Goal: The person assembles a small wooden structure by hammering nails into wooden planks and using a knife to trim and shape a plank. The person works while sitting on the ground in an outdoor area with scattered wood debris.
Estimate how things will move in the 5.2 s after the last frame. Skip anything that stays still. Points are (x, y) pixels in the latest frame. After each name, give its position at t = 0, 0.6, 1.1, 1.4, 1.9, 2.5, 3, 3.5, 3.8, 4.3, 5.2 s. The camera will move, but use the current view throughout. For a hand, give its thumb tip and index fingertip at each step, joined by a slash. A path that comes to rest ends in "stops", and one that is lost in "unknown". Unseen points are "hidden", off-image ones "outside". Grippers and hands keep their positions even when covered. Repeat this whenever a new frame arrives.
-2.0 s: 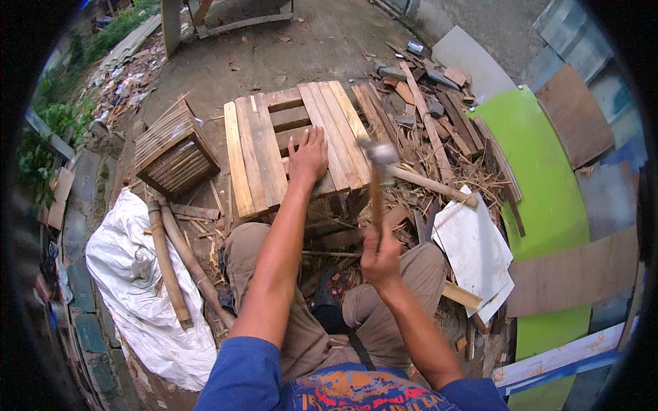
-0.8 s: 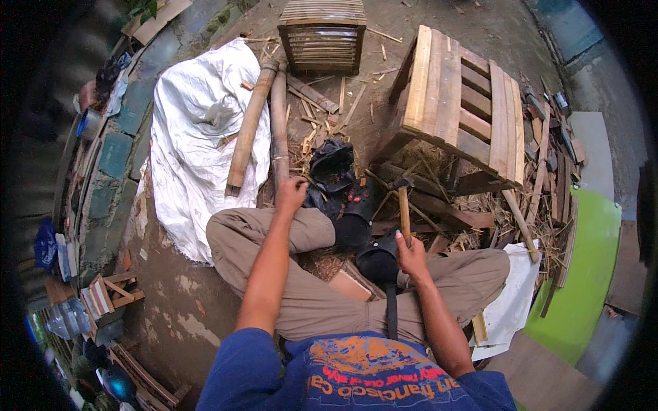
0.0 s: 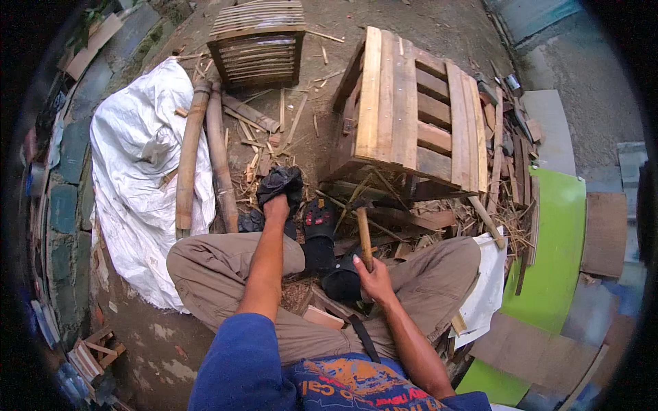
claw hammer with wooden handle: (364, 232) (362, 227) (389, 219) (392, 219) (394, 218) (393, 220) (407, 218) (413, 222) (419, 227) (429, 233) (472, 160)
left hand: (283, 201)/(283, 198) (286, 185)/(287, 182) (272, 182)/(270, 181) (283, 178)/(279, 182) (314, 169)/(304, 168) (408, 148)/(403, 146) (421, 153)/(423, 145) (434, 138)/(430, 128) (445, 134)/(442, 128) (443, 128)/(439, 121) (448, 138)/(444, 129)
right hand: (357, 258)/(361, 269) (354, 253)/(356, 261) (375, 240)/(375, 255) (377, 240)/(375, 255) (379, 239)/(376, 256) (378, 239)/(376, 256) (390, 236)/(386, 252) (395, 238)/(392, 255) (404, 241)/(400, 257) (413, 248)/(407, 263) (463, 190)/(457, 190)

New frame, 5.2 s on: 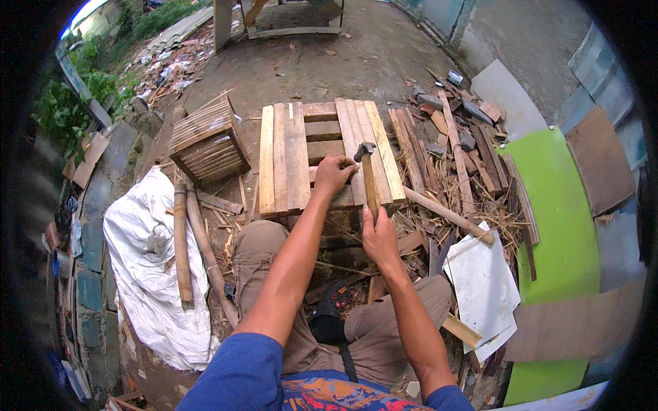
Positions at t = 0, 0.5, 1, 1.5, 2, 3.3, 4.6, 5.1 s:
claw hammer with wooden handle: (369, 179) (368, 180) (372, 178) (373, 179) (371, 180) (369, 192) (380, 257) (375, 244)
left hand: (356, 169)/(351, 163) (354, 168)/(351, 165) (355, 171)/(350, 166) (350, 136)/(344, 121) (351, 142)/(345, 125) (353, 144)/(346, 128) (330, 154)/(330, 149) (336, 111)/(335, 110)
right hand: (367, 209)/(371, 212) (367, 207)/(372, 209) (371, 206)/(374, 210) (373, 208)/(375, 213) (374, 208)/(377, 213) (366, 218)/(371, 224) (372, 284)/(369, 290) (368, 270)/(368, 278)

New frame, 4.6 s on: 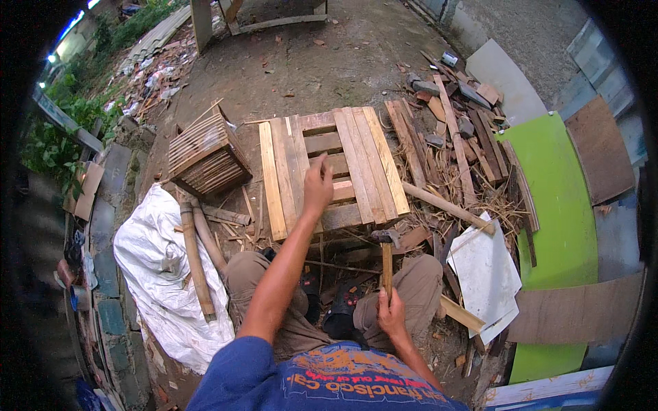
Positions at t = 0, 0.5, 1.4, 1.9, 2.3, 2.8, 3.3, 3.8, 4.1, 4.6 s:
claw hammer with wooden handle: (388, 265) (382, 254) (360, 128) (350, 118) (348, 116) (339, 95) (346, 90) (348, 106) (351, 74) (347, 93)
left hand: (332, 169)/(331, 164) (333, 118)/(331, 116) (337, 112)/(335, 111) (338, 113)/(337, 112) (338, 113)/(337, 112) (328, 127)/(318, 114) (316, 140)/(296, 129) (317, 140)/(297, 128) unknown
right hand: (382, 292)/(380, 295) (378, 280)/(378, 286) (355, 157)/(358, 165) (349, 139)/(355, 147) (348, 137)/(354, 145) (346, 122)/(352, 131) (349, 115)/(355, 124) (353, 120)/(358, 131) (352, 101)/(357, 113) (351, 120)/(360, 130)

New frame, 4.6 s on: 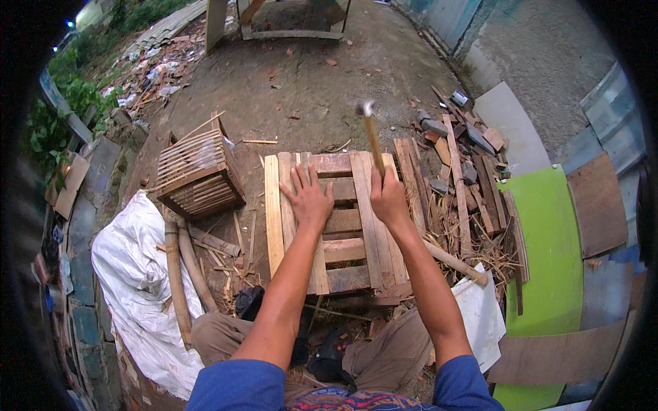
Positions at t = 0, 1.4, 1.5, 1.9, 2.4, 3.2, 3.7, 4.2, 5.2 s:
claw hammer with wooden handle: (374, 140) (369, 168) (367, 147) (378, 153) (359, 179) (320, 340) (322, 340) (321, 335) (373, 336)
right hand: (375, 172)/(381, 183) (376, 186)/(384, 194) (372, 178)/(378, 188) (376, 183)/(381, 190) (364, 213)/(368, 220) (321, 360)/(329, 361) (323, 361)/(331, 362) (320, 358)/(328, 359) (364, 360)/(369, 359)

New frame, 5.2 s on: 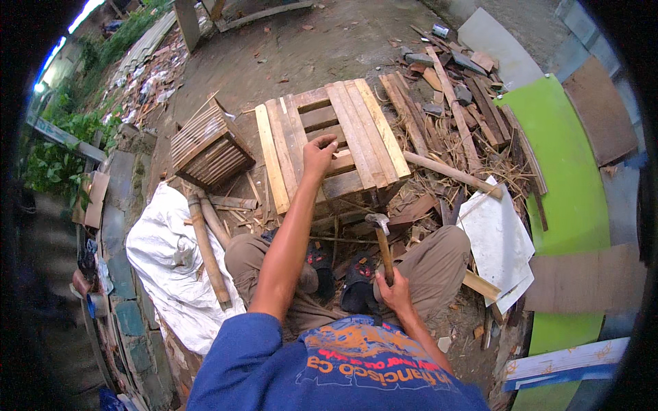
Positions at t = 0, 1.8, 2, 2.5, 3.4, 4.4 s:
claw hammer with wooden handle: (383, 247) (356, 114) (351, 117) (350, 111) (357, 107) (359, 107)
left hand: (336, 141)/(336, 137) (342, 114)/(339, 112) (340, 112)/(337, 110) (341, 110)/(339, 109) (327, 129)/(315, 116) (326, 128)/(312, 115)
right hand: (378, 273)/(384, 274) (357, 143)/(364, 153) (353, 140)/(361, 151) (353, 136)/(362, 146) (360, 128)/(369, 139) (363, 126)/(372, 135)

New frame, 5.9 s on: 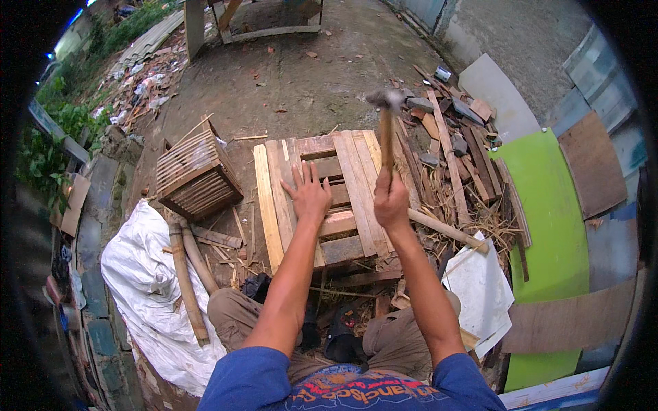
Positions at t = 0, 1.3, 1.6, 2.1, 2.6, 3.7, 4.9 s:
claw hammer with wooden handle: (387, 138) (342, 319) (348, 319) (347, 319) (346, 317) (347, 304) (381, 307)
left hand: (325, 181)/(310, 162) (267, 304)/(265, 305) (271, 301)/(269, 302) (274, 302)/(270, 295) (272, 300)/(269, 300) (280, 285)/(277, 281) (347, 182)/(342, 177)
right hand: (380, 173)/(379, 182) (343, 336)/(350, 342) (348, 336)/(355, 342) (346, 336)/(354, 342) (346, 335)/(353, 339) (346, 325)/(353, 326) (374, 329)/(376, 334)

